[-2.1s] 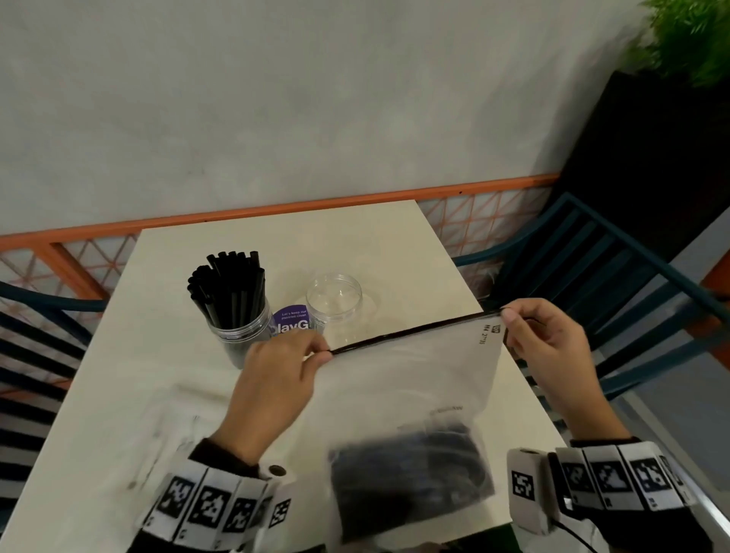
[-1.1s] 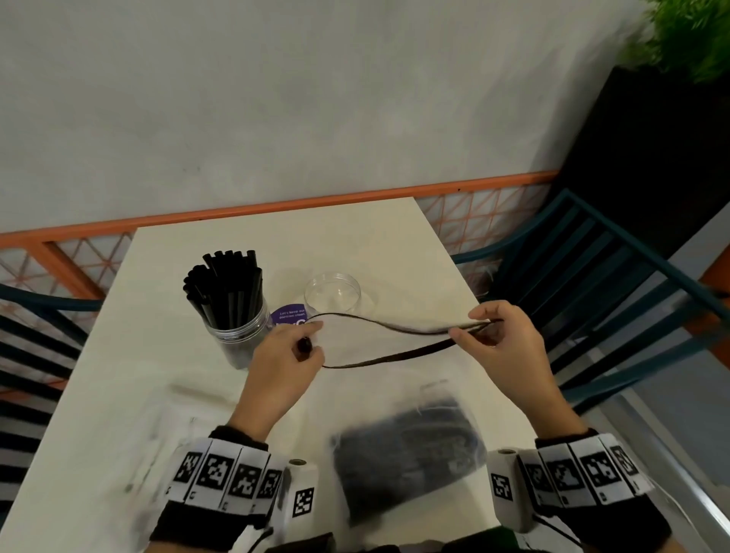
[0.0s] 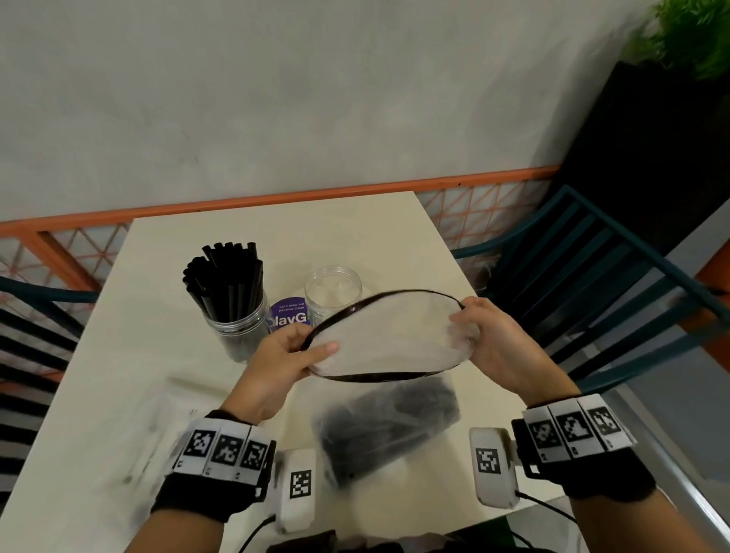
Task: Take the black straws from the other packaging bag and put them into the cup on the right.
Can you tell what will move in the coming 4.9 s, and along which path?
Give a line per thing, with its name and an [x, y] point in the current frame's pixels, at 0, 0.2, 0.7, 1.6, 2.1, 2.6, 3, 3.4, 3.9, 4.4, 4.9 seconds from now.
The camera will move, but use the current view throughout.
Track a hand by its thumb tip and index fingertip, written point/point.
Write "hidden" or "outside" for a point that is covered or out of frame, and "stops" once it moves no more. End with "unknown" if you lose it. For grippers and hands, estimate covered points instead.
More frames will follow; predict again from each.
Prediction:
frosted plastic zip bag: [388, 376] [388, 369] [399, 349] [380, 361] [388, 365] [391, 368] [389, 373] [392, 377] [396, 377] stops
bundle of thin black straws: [388, 426] [386, 423] [401, 385] [377, 402] [390, 398] [388, 411] [389, 408] [393, 403] [396, 389] [397, 395] [397, 383]
left hand: [335, 347]/[327, 340] [330, 325]/[342, 328] [352, 354]/[348, 320] [320, 325]/[336, 325] [331, 353]/[335, 332] [339, 347]/[342, 359] [325, 337]/[330, 334] [328, 362]/[322, 329] [340, 374]/[342, 376] [325, 373]/[332, 371] [335, 375]/[315, 358]
right hand: [447, 317]/[448, 309] [456, 319]/[447, 307] [469, 312]/[452, 298] [451, 326]/[434, 339] [447, 342]/[458, 314] [450, 343]/[447, 345] [458, 353]/[464, 350] [457, 363]/[468, 337] [451, 356]/[446, 355] [472, 374]/[457, 366] [467, 359]/[471, 356]

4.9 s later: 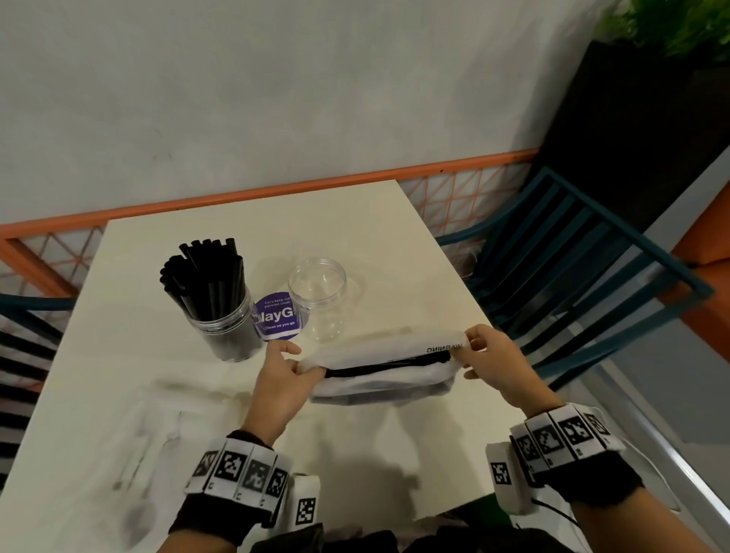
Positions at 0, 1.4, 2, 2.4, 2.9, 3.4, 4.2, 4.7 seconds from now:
frosted plastic zip bag: [384, 369] [369, 390] [363, 389] [384, 380] [373, 382] [373, 376] [379, 368] [373, 378]
bundle of thin black straws: [384, 372] [364, 383] [371, 375] [384, 369] [401, 361] [397, 360] [404, 351] [400, 354]
left hand: [323, 367]/[301, 352] [337, 388]/[330, 361] [341, 373]/[340, 331] [329, 367]/[333, 342] [315, 350]/[318, 353] [334, 350]/[326, 361] [345, 349]/[343, 354] [345, 340]/[334, 361]
right hand: [452, 343]/[457, 340] [374, 373]/[363, 368] [365, 389]/[364, 362] [386, 383]/[381, 340] [386, 377]/[387, 349] [373, 385]/[384, 334] [379, 370]/[394, 328] [382, 377]/[382, 336]

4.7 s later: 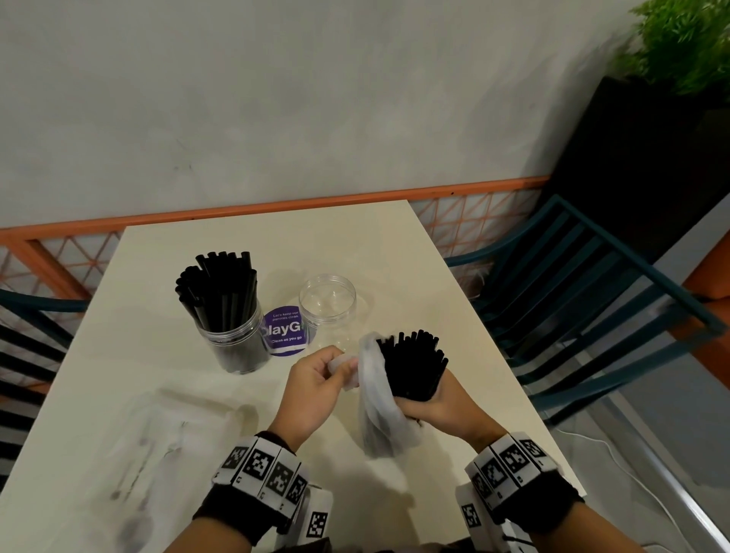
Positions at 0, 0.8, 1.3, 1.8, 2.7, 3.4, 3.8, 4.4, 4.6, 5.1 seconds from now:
frosted plastic zip bag: [380, 399] [369, 412] [373, 420] [369, 424] [375, 390] [383, 384] [383, 379] [412, 404] [405, 413] [399, 419]
bundle of thin black straws: [408, 376] [395, 384] [391, 386] [385, 385] [368, 349] [375, 329] [382, 323] [396, 342] [401, 352] [402, 358]
left hand: [353, 359]/[342, 380] [341, 353]/[359, 362] [340, 346]/[348, 332] [356, 388]/[342, 347] [353, 374]/[327, 360] [379, 387]/[362, 364] [372, 385]/[383, 369] [397, 381]/[411, 358] [426, 344]/[409, 292] [415, 347]/[414, 315]
right hand: [389, 398]/[391, 356] [374, 418]/[378, 366] [374, 414]/[379, 362] [380, 443]/[376, 368] [413, 382]/[403, 358] [406, 382]/[415, 380] [391, 397]/[404, 375] [413, 406]/[421, 377] [408, 410]/[411, 378] [397, 417]/[404, 382]

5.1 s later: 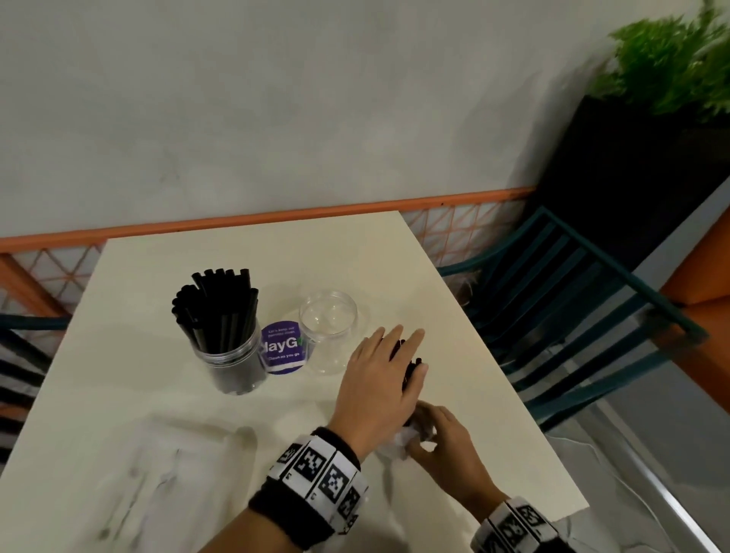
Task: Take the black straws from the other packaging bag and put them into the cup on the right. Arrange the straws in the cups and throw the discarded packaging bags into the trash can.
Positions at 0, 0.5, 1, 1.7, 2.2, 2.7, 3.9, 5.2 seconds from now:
frosted plastic zip bag: [405, 438] [442, 298] [423, 253] [376, 238] [367, 234] [338, 275] [341, 362] [229, 426]
bundle of thin black straws: [408, 376] [390, 288] [367, 286] [344, 294] [345, 296] [335, 309] [343, 303] [343, 303]
left hand: [425, 367]/[422, 334] [359, 308]/[298, 250] [376, 325]/[322, 272] [361, 315]/[309, 285] [336, 306]/[320, 314] [330, 316]/[303, 260] [331, 367]/[325, 368] [111, 499]/[105, 490]
right hand: [403, 437]/[408, 400] [440, 300]/[437, 274] [407, 276]/[392, 254] [360, 278]/[341, 272] [355, 272]/[342, 272] [362, 288]/[315, 293] [385, 360]/[397, 357] [280, 415]/[266, 383]

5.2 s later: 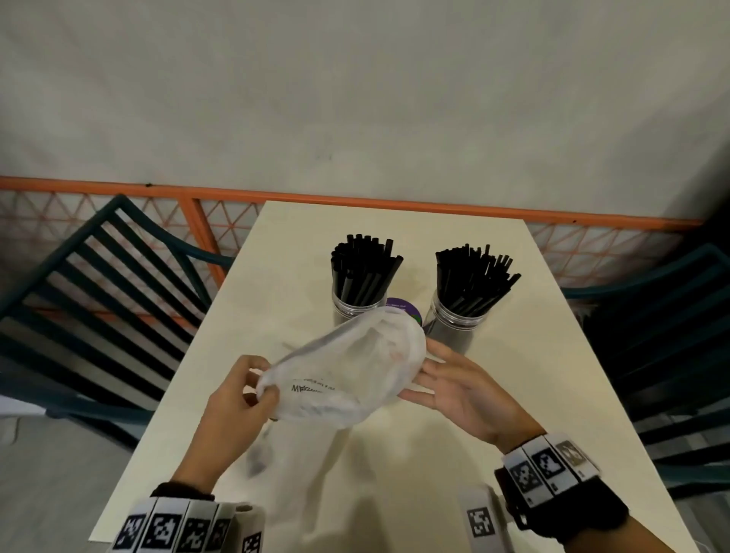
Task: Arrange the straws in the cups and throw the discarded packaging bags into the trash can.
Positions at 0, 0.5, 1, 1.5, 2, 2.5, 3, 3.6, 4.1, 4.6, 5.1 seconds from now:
frosted plastic zip bag: [344, 371] [330, 382] [294, 401] [300, 406] [311, 407] [279, 385] stops
bundle of thin black straws: [468, 291] [468, 291] [468, 291] [468, 291] [468, 291] [468, 291] [465, 282] [467, 285] [467, 278] [462, 279] [472, 275]
left hand: [276, 386]/[276, 378] [258, 406]/[250, 404] [195, 427]/[211, 411] [265, 459]/[265, 448] [276, 440]/[292, 389] [468, 322]/[453, 290] [490, 302]/[466, 248] [485, 305]/[445, 247] [494, 284]/[446, 238] [490, 292]/[440, 238] [497, 283]/[462, 241]
right hand: [418, 362]/[402, 336] [359, 381]/[367, 378] [311, 436]/[316, 370] [302, 456]/[319, 436] [345, 402]/[332, 393] [511, 316]/[506, 309] [462, 310]/[483, 243] [465, 304]/[486, 250] [460, 288]/[478, 246] [451, 295]/[465, 256] [458, 286]/[465, 262]

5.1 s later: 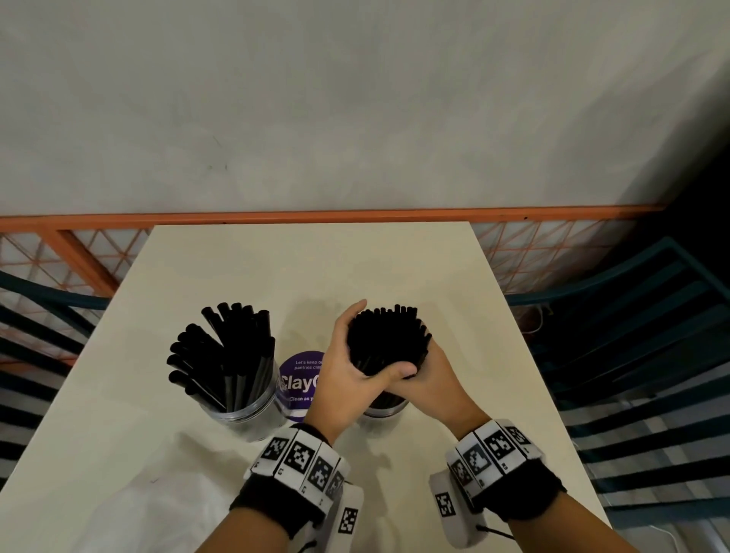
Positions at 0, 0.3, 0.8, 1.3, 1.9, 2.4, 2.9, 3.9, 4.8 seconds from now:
frosted plastic zip bag: [153, 511] [153, 511] [153, 511] [153, 511] [153, 511] [153, 511] [153, 511] [153, 511] outside
bundle of thick black straws: [226, 363] [226, 363] [226, 363] [226, 363] [226, 354] [221, 356] [226, 347] [228, 366] [228, 366]
left hand: [413, 371]/[369, 303] [405, 412]/[370, 336] [408, 376]/[370, 319] [303, 431]/[298, 394] [242, 410]/[205, 308] [228, 410]/[192, 310] [253, 370]/[217, 321] outside outside
right hand: [364, 374]/[381, 322] [365, 397]/[380, 336] [361, 379]/[380, 323] [368, 455]/[377, 442] [188, 414]/[225, 308] [198, 410]/[254, 301] [217, 390]/[221, 335] outside outside

